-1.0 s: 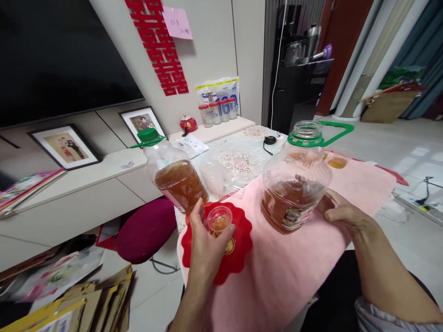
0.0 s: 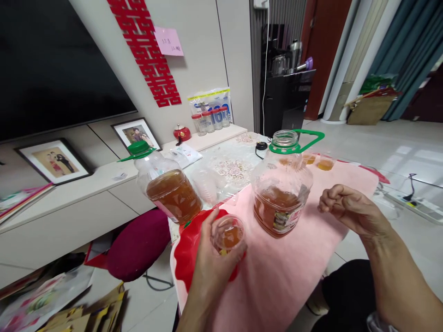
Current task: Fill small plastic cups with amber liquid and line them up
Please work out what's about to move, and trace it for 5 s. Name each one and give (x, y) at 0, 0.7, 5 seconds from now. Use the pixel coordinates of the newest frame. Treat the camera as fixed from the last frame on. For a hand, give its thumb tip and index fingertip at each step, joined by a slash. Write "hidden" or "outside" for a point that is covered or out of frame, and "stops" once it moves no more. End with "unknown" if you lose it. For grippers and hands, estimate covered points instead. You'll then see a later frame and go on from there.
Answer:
small clear plastic cup: (227, 236) (281, 262) (316, 170)
left hand: (244, 238)/(216, 211) (297, 277)/(273, 235) unknown
right hand: (344, 200)/(333, 198) (303, 253)/(306, 256) (328, 160)/(323, 161)

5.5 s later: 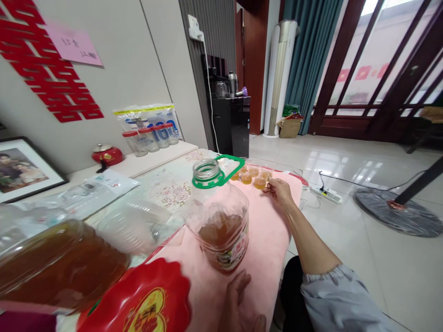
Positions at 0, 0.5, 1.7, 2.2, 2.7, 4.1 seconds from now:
clear plastic bag of cups: (135, 226) (135, 226) (139, 230) (140, 234) (156, 222) (157, 225)
right hand: (268, 176)/(266, 179) (245, 201)/(251, 203) (241, 201)/(247, 207) (240, 202)/(245, 207) (243, 204)/(246, 206) (244, 205)/(246, 208)

